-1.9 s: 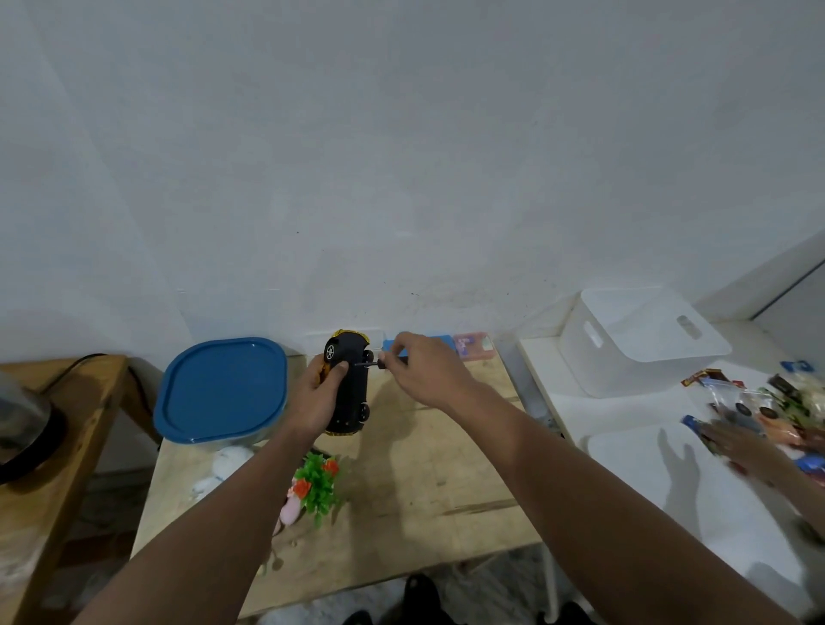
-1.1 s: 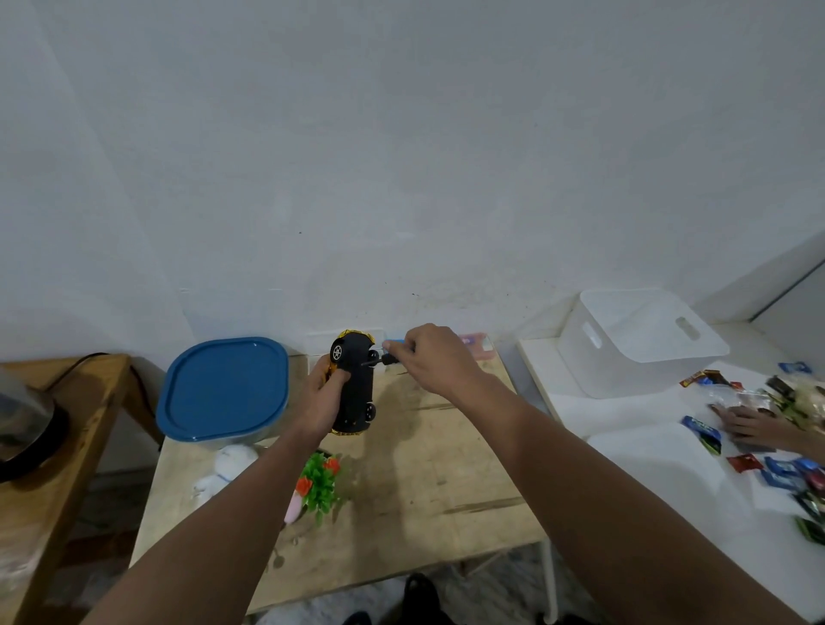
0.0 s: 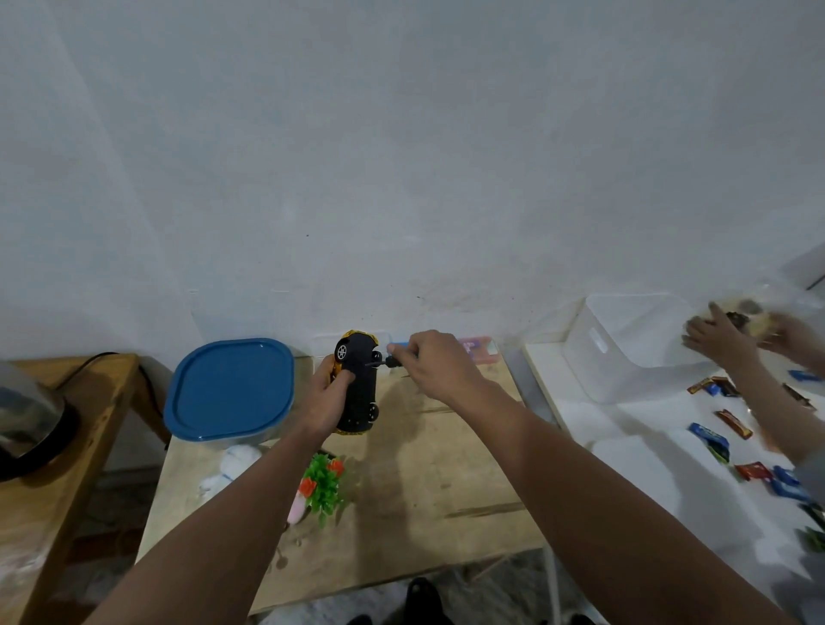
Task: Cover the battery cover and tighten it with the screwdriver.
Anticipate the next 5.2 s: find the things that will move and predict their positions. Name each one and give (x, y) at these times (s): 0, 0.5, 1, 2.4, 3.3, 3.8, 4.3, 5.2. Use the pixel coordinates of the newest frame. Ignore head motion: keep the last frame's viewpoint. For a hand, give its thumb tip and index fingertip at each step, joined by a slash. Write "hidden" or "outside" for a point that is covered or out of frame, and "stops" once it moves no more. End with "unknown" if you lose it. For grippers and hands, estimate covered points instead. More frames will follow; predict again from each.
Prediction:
yellow toy car: (357, 383) (357, 383) (367, 388) (408, 420) (407, 431) stops
small black-handled screwdriver: (389, 362) (389, 364) (396, 369) (445, 382) (378, 344) (344, 358) (348, 350) (348, 350)
left hand: (351, 373)/(360, 360) (352, 376)/(361, 368) (361, 381)/(369, 370) (419, 438)/(401, 408) (352, 376)/(320, 359) (347, 371)/(311, 361) (341, 369)/(314, 364) (331, 371)/(323, 354)
right hand: (391, 345)/(414, 366) (390, 354)/(411, 366) (393, 360)/(408, 373) (438, 383)/(442, 386) (379, 348)/(375, 345) (349, 361)/(347, 357) (362, 347)/(362, 333) (366, 366)/(356, 360)

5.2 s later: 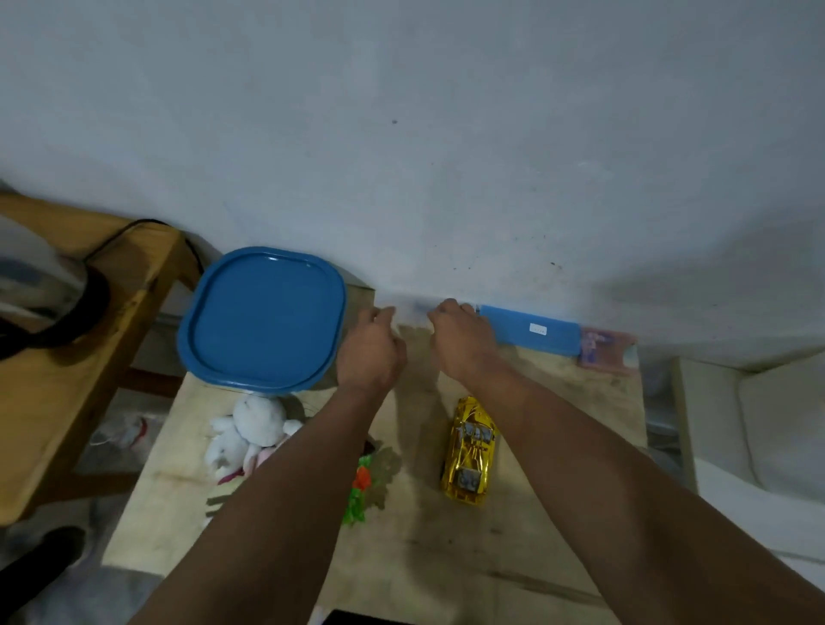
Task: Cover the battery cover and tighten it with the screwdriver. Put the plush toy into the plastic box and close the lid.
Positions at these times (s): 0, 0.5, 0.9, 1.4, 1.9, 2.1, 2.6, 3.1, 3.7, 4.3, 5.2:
blue square lid: (263, 318) (270, 315) (267, 316) (280, 239) (429, 339) (413, 357) (406, 356) stops
bunch of small plush toys: (247, 448) (247, 448) (247, 448) (247, 448) (247, 448) (247, 448) (247, 448) (259, 472) (260, 459) (236, 467) (266, 331)
left hand: (393, 336)/(389, 307) (191, 337)/(192, 331) (179, 355)/(187, 330) (203, 363)/(202, 354) (204, 366)/(202, 357) (203, 368)/(202, 357) (244, 444)/(198, 388) (274, 513)/(241, 419) (244, 470)/(224, 427) (216, 475)/(196, 418) (243, 303)/(242, 292)
right hand: (442, 339)/(431, 323) (309, 391)/(291, 361) (301, 384)/(278, 360) (318, 266)/(323, 252) (479, 379)/(480, 372) (466, 396)/(487, 375) (288, 418)/(279, 399) (274, 496)/(248, 400) (283, 478)/(288, 441) (235, 483)/(247, 441) (270, 336)/(266, 306)

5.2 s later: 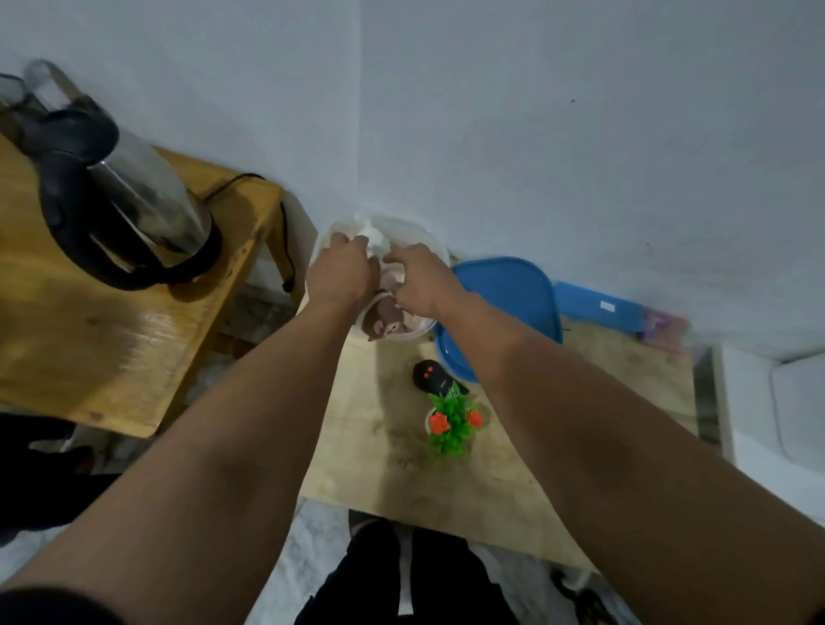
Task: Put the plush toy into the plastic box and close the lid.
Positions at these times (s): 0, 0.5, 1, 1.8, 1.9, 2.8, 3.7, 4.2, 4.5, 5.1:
small potted artificial plant: (452, 421) (452, 421) (452, 438) (450, 427) (450, 431) (467, 428) (452, 432) (448, 424) (446, 419) (403, 280)
left hand: (372, 254)/(363, 246) (385, 297)/(366, 283) (363, 294)/(354, 286) (317, 298)/(310, 281) (315, 298)/(310, 284) (321, 304)/(306, 279) (324, 305)/(307, 278) (320, 299)/(306, 281) (315, 289)/(309, 280) (312, 282)/(308, 264)
right hand: (394, 287)/(386, 261) (412, 312)/(410, 312) (427, 445)/(444, 407) (443, 405)/(439, 390) (442, 413)/(438, 396) (476, 422)/(465, 393) (465, 418)/(451, 399) (460, 439)/(448, 404) (454, 420)/(446, 394) (398, 294)/(389, 263)

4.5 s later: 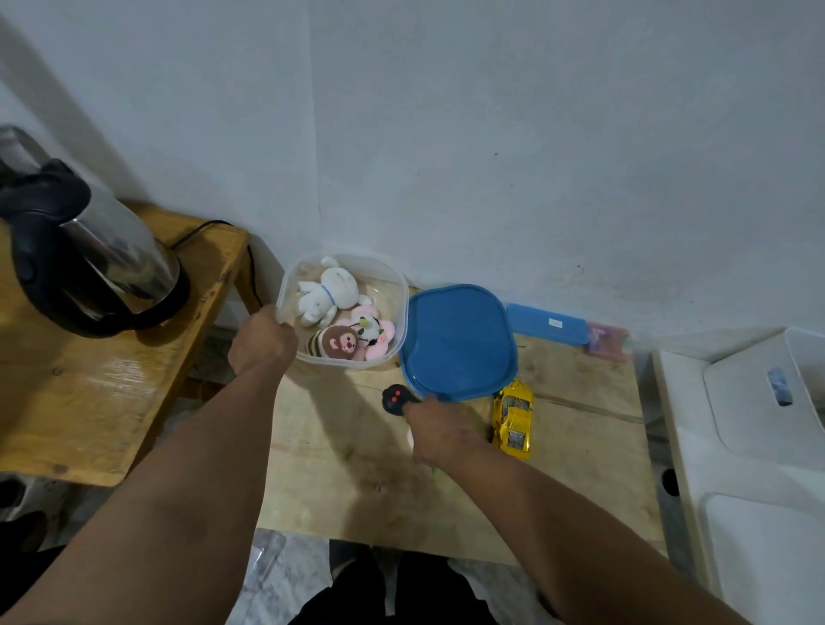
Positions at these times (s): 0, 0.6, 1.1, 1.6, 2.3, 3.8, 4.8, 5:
small potted artificial plant: (414, 438) (367, 310) (365, 299) stops
black remote with red buttons: (400, 401) (400, 401) (400, 401) (394, 395) (403, 322) hidden (388, 293) (388, 293)
left hand: (283, 324)/(277, 317) (280, 318)/(276, 301) (281, 317)/(276, 299) (279, 320)/(281, 315) (266, 295)/(249, 280) (311, 267)/(320, 267) (301, 292)/(305, 300) (309, 298)/(307, 305)
right hand: (422, 438)/(413, 414) (363, 324)/(353, 296) (357, 309)/(356, 284) (387, 405)/(392, 385) (397, 347)/(392, 318) (388, 287)/(383, 280) (349, 301)/(357, 295) (330, 306)/(348, 290)

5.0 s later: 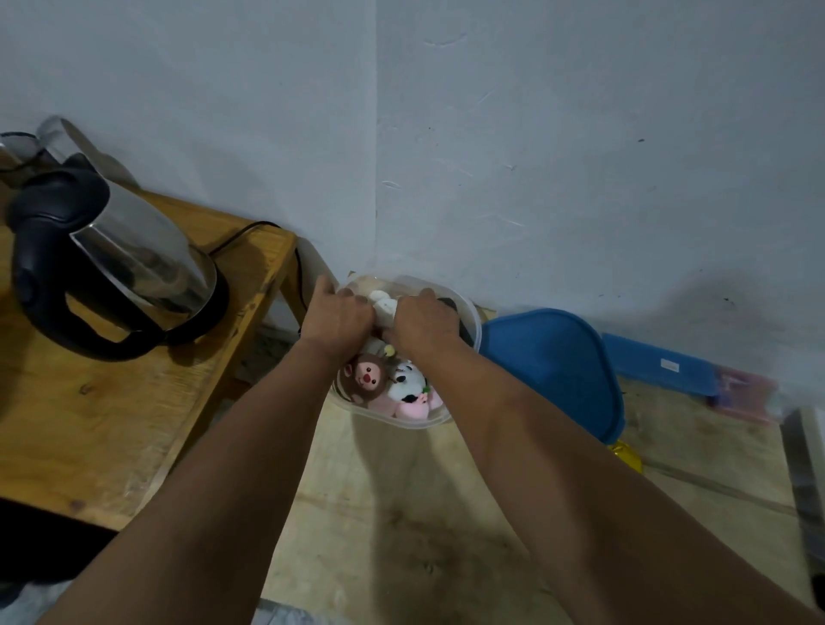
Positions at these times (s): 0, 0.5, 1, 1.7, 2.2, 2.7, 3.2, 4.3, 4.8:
blue square lid: (552, 374) (552, 374) (552, 374) (552, 374) (540, 389) (541, 391) (551, 353) (423, 344) (402, 351)
left hand: (357, 319)/(355, 326) (353, 320)/(360, 297) (331, 308)/(336, 277) (379, 327)/(341, 283) (381, 391)/(342, 306) (349, 326)/(323, 304) (327, 352)/(323, 307) (329, 324)/(326, 318) (336, 338)/(324, 314)
right hand: (382, 330)/(405, 309) (385, 332)/(397, 304) (371, 339)/(392, 293) (440, 296)/(434, 280) (534, 372)/(597, 344) (532, 391)/(619, 354) (560, 301)/(570, 297) (390, 416)/(388, 390) (380, 414)/(375, 400)

